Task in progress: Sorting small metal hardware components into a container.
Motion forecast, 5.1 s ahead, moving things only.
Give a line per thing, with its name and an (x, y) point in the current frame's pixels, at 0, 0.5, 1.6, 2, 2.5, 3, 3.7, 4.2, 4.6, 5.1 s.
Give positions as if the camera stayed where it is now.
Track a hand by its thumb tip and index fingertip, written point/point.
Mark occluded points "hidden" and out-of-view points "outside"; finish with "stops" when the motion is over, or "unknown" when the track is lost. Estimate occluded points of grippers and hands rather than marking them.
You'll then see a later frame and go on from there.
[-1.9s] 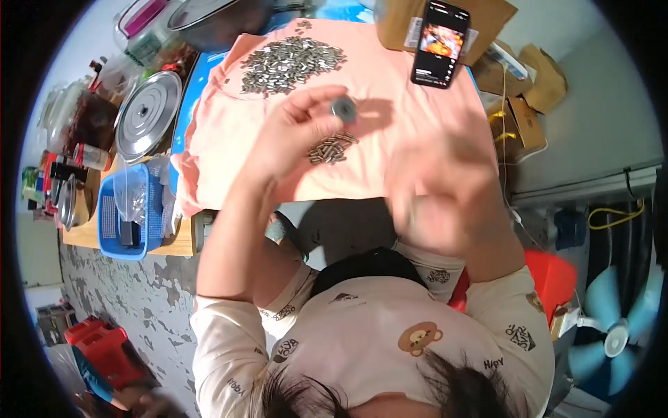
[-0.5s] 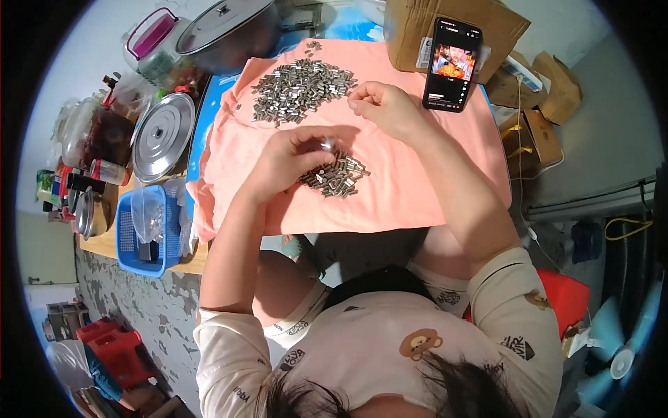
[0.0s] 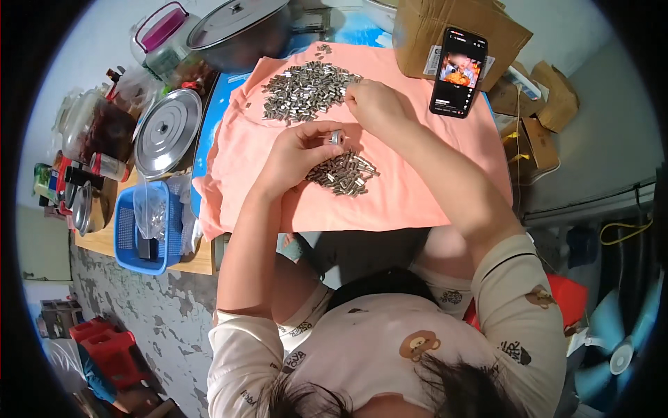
small round metal ring gauge: (337, 138) hidden (323, 132) (329, 135) (333, 139) (324, 132) (324, 133) (333, 144) (329, 137) (321, 129)
small metal pin: hidden hidden hidden hidden hidden hidden hidden (317, 116) (321, 123) (328, 133)
right hand: (351, 98)/(351, 98) (355, 103)/(357, 104) (335, 132)/(335, 129) (340, 128)/(341, 124) (342, 112)/(337, 110) (337, 128)/(333, 128) (335, 135)/(336, 133) (325, 115)/(325, 112) (344, 121)/(343, 115) (333, 130)/(333, 128)

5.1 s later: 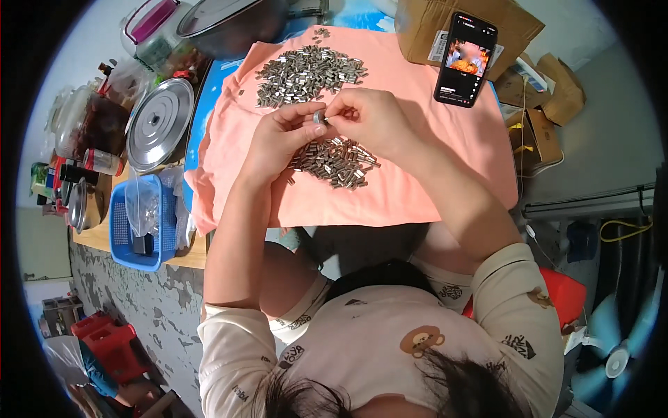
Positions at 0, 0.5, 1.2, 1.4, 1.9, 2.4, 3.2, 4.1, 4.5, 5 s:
small round metal ring gauge: (318, 117) (321, 124) (328, 129) (319, 119) (321, 121) (331, 131) (315, 121) (327, 130) (328, 129) (315, 121)
left hand: (321, 125)/(324, 107) (325, 134)/(328, 114) (329, 140)/(333, 119) (321, 127)/(324, 108) (320, 131)/(323, 111) (332, 142)/(336, 120) (320, 130)/(321, 111) (330, 141)/(336, 120) (328, 138)/(332, 118) (319, 131)/(322, 111)
right hand: (331, 118)/(331, 116) (334, 122)/(336, 118) (339, 110)/(341, 108) (334, 119)/(332, 117) (333, 123)/(333, 118) (325, 99)/(323, 96) (327, 123)/(331, 120) (337, 96)/(338, 93) (341, 101)/(343, 98) (328, 123)/(329, 119)

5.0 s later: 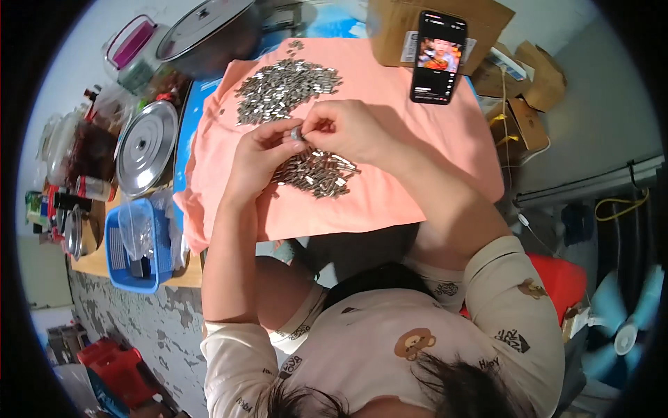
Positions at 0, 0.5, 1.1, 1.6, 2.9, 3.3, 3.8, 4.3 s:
right hand: (309, 134)/(310, 131) (311, 138)/(313, 133) (323, 104)/(322, 102) (307, 133)/(308, 130) (314, 97)/(308, 93) (321, 105)/(320, 102) (309, 130)/(308, 126) (310, 131)/(310, 126)

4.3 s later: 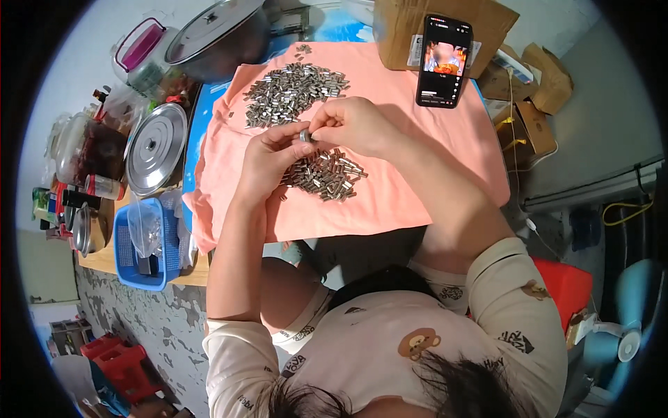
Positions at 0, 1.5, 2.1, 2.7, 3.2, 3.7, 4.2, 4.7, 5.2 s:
right hand: (315, 134)/(315, 130) (311, 135)/(313, 134) (331, 102)/(329, 98) (334, 102)/(332, 104) (343, 107)/(339, 102) (341, 109)/(341, 108) (321, 125)/(317, 126) (315, 130)/(317, 130) (322, 122)/(323, 119)

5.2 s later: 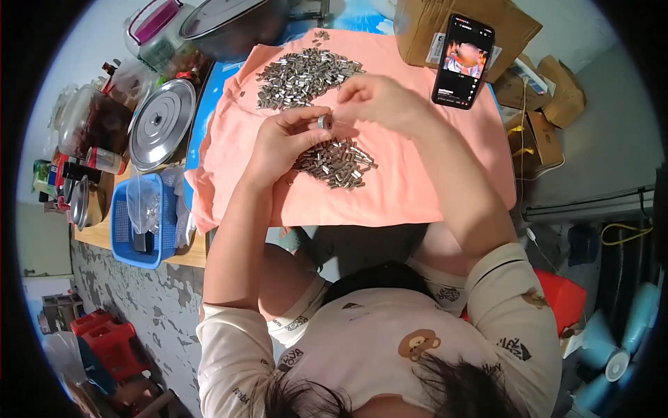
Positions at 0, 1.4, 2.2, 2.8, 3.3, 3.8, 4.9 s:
small round metal ring gauge: (325, 122) (314, 115) (329, 118) (314, 126) (325, 121) (336, 135) (331, 122)
left hand: (327, 132)/(328, 112) (317, 123)/(319, 106) (329, 129)/(330, 110) (326, 131)/(327, 112) (329, 129)/(331, 113) (340, 144)/(349, 124) (332, 130)/(333, 113)
right hand: (337, 108)/(339, 106) (324, 117)/(328, 115) (422, 413)/(393, 410) (551, 337)/(538, 342) (563, 323)/(557, 327) (426, 179)/(409, 154) (356, 85)/(356, 86)

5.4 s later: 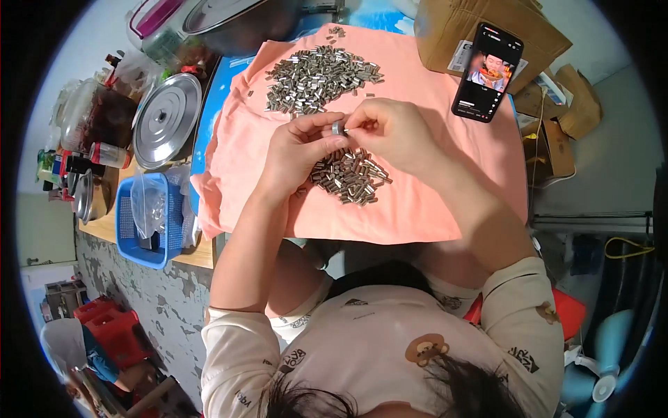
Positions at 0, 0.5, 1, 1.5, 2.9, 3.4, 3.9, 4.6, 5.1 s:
right hand: (353, 131)/(353, 128) (355, 134)/(356, 129) (355, 91)/(362, 91) (349, 120)/(351, 118) (374, 103)/(368, 99) (350, 128)/(348, 125) (353, 126)/(354, 123) (362, 98)/(361, 96) (349, 126)/(348, 123)

